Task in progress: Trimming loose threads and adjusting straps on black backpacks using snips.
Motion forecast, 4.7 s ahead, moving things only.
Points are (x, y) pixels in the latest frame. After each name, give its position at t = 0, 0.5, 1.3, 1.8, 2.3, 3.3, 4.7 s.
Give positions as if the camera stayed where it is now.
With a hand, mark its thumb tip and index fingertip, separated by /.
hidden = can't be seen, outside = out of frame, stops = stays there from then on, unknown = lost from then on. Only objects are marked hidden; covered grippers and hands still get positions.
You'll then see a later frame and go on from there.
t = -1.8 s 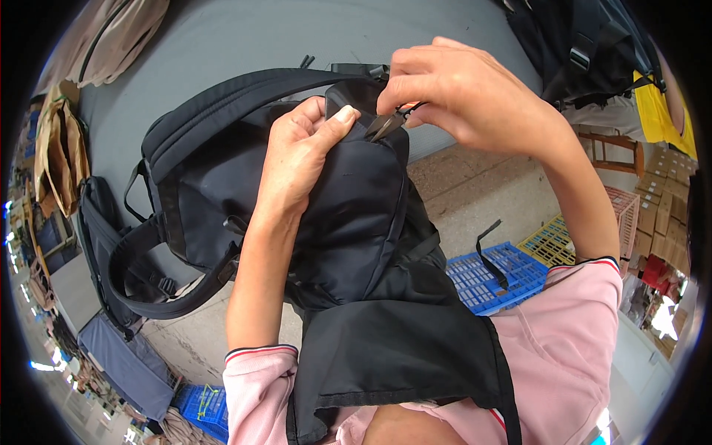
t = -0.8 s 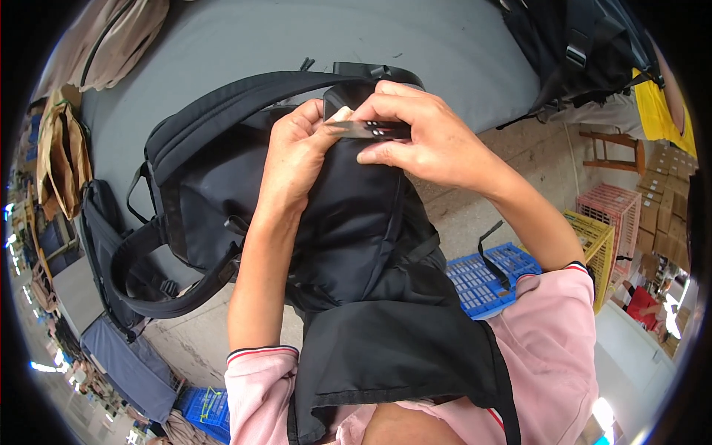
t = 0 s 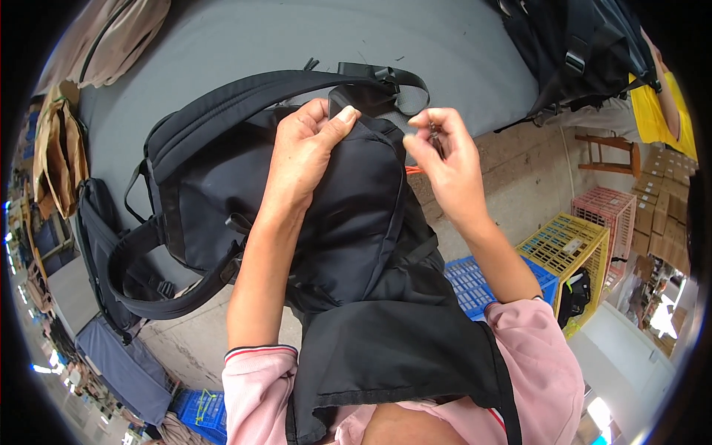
black backpack: (293, 200) (291, 195) (308, 179) (310, 178) (315, 177) (293, 183) (289, 187)
black-handled thread snips: (435, 138) (419, 149) (433, 153) (426, 132) (444, 129) (432, 149) (420, 148)
left hand: (352, 108)/(356, 115) (342, 105)/(322, 106) (381, 115)/(381, 112) (376, 112)/(379, 107) (301, 59)/(302, 65) (353, 100)/(349, 120) (356, 101)/(351, 119)
right hand: (405, 137)/(412, 126) (420, 164)/(420, 136) (427, 162)/(433, 141) (434, 144)/(434, 119) (435, 142)/(439, 117) (417, 159)/(426, 122) (427, 159)/(419, 129)

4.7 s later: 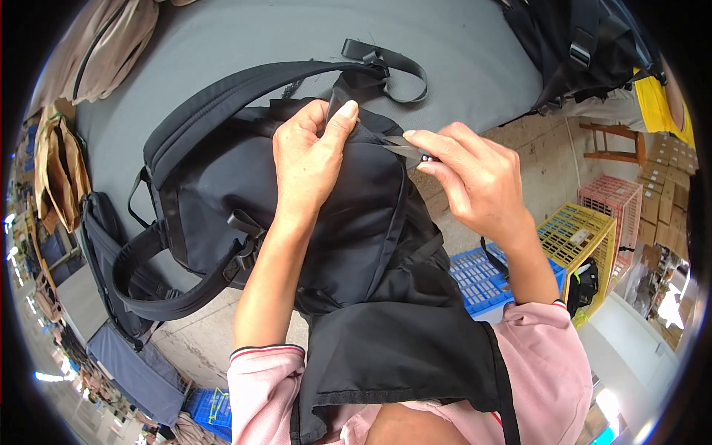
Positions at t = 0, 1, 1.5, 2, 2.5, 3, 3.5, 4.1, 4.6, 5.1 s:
black backpack: (287, 200) (295, 198) (288, 193) (284, 211) (275, 224) (281, 219) (284, 216) (284, 212) (293, 218) (280, 239)
black-handled thread snips: (421, 154) (431, 126) (407, 124) (407, 106) (420, 121) (444, 140) (411, 206) (432, 93) (437, 158) (434, 171)
left hand: (352, 105)/(348, 123) (352, 98)/(351, 117) (356, 202)/(315, 162) (252, 286)/(213, 290) (226, 256)/(240, 263) (254, 248)/(254, 251) (369, 177)/(357, 136) (358, 170)/(343, 144) (422, 173)/(370, 129) (384, 193)/(370, 158)
right hand: (428, 164)/(419, 134) (426, 137)/(418, 111) (391, 135)/(391, 141) (394, 114)/(395, 126) (402, 121)/(406, 134) (424, 142)/(427, 150) (396, 210)/(398, 214) (414, 95)/(414, 74) (410, 156)/(419, 136) (419, 178)/(421, 152)

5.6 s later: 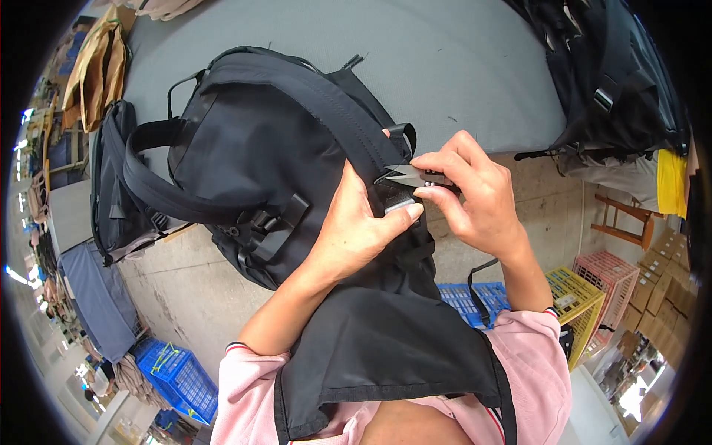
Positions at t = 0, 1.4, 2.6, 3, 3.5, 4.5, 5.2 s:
black backpack: (284, 161) (283, 163) (289, 153) (292, 155) (292, 154) (297, 157) (306, 160)
black-handled thread snips: (425, 178) (391, 146) (429, 168) (430, 166) (428, 165) (426, 168) (430, 197)
left hand: (417, 208)/(384, 138) (398, 192)/(428, 209) (376, 173)/(379, 158) (379, 175)/(379, 160) (381, 177)/(378, 163) (389, 179)/(382, 161) (417, 217)/(376, 196)
right hand: (423, 188)/(424, 166) (382, 158)/(361, 150) (417, 174)/(426, 153) (421, 171)/(426, 153) (420, 170)/(424, 151) (416, 172)/(424, 156) (419, 186)/(407, 193)

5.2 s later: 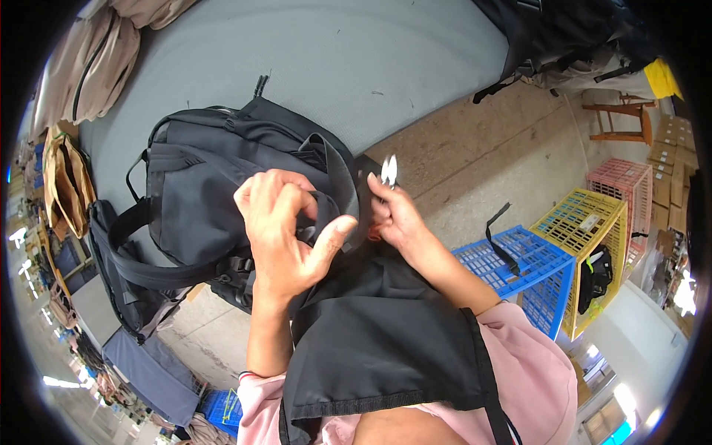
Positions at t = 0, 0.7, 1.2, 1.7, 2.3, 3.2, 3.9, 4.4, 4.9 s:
black-handled thread snips: (389, 180) (403, 188) (412, 167) (419, 176) (425, 171) (422, 175) (388, 233) (432, 189) (462, 149)
left hand: (352, 220)/(304, 215) (350, 159)/(356, 172) (362, 166)/(375, 171) (368, 169)/(374, 176) (370, 171)/(375, 181) (369, 173)/(368, 190) (350, 169)/(370, 147) (360, 173)/(361, 152) (376, 176)/(361, 188)
right hand: (374, 174)/(365, 185) (378, 198)/(396, 164) (407, 174)/(408, 153) (413, 180)/(414, 158) (420, 181)/(419, 158) (418, 184)/(415, 162) (384, 206)/(364, 195) (402, 181)/(401, 146) (422, 151)/(417, 145)

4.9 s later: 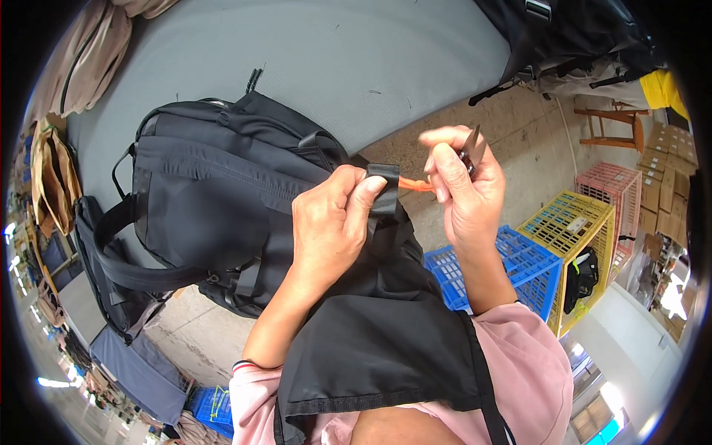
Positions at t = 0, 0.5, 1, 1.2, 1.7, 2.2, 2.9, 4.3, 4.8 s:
black backpack: (239, 200) (241, 198) (242, 195) (221, 201) (177, 231) (214, 209) (195, 222) (191, 210) (238, 176)
black-handled thread snips: (469, 156) (428, 188) (446, 185) (431, 180) (489, 191) (365, 203) (371, 134) (413, 61) (332, 43)
left hand: (379, 178)/(362, 189) (367, 175)/(361, 181) (369, 173)/(361, 182) (372, 173)/(365, 180) (289, 193)/(281, 180) (158, 263)/(116, 303) (230, 300)/(219, 277) (183, 306)/(161, 283) (169, 261)/(152, 233)
right hand: (429, 156)/(425, 149) (410, 195)/(419, 169) (422, 188)/(434, 166) (417, 181)/(421, 162) (456, 163)/(455, 157) (348, 210)/(360, 178) (346, 135)/(352, 145) (381, 49)/(369, 50) (286, 75)/(275, 81)

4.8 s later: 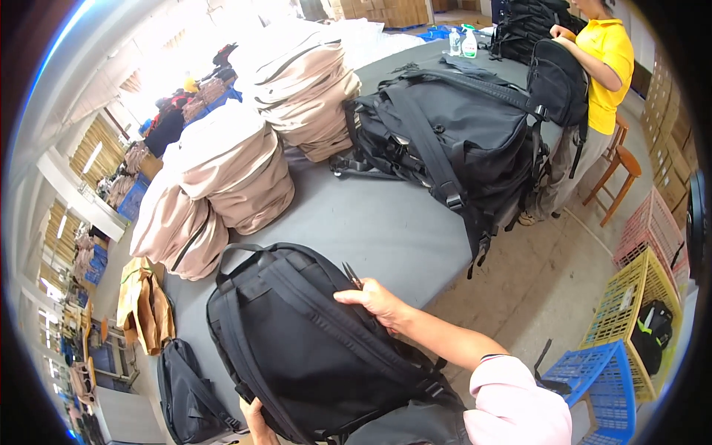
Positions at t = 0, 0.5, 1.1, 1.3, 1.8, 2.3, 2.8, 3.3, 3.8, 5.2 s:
black backpack: (317, 345) (331, 96) (435, 99) (409, 109) (432, 112) stops
black backpack: (195, 398) (195, 398) (195, 398) (195, 398) (186, 401) (234, 387) (322, 353) (319, 353) (317, 349) (327, 352)
black-handled thread snips: (355, 279) (468, 96) (433, 118) (431, 146) (439, 99) (386, 181) (318, 286) (308, 282) (295, 273) (298, 290)
left hand: (260, 393)/(249, 377) (215, 328)/(197, 304) (214, 381)/(202, 370) (182, 400)/(163, 391) (220, 424)/(192, 405) (285, 394)/(272, 392) (395, 380)/(394, 370) (265, 299)/(256, 278) (267, 285)/(270, 282) (279, 289)/(287, 293)
right hand: (336, 298)/(332, 300) (445, 69)/(436, 70) (423, 103)/(411, 110) (414, 132)/(410, 130) (437, 89)/(435, 88) (355, 189)/(349, 192) (309, 294)/(314, 285) (306, 288)/(307, 282) (290, 286)/(291, 282) (300, 295)/(296, 286)

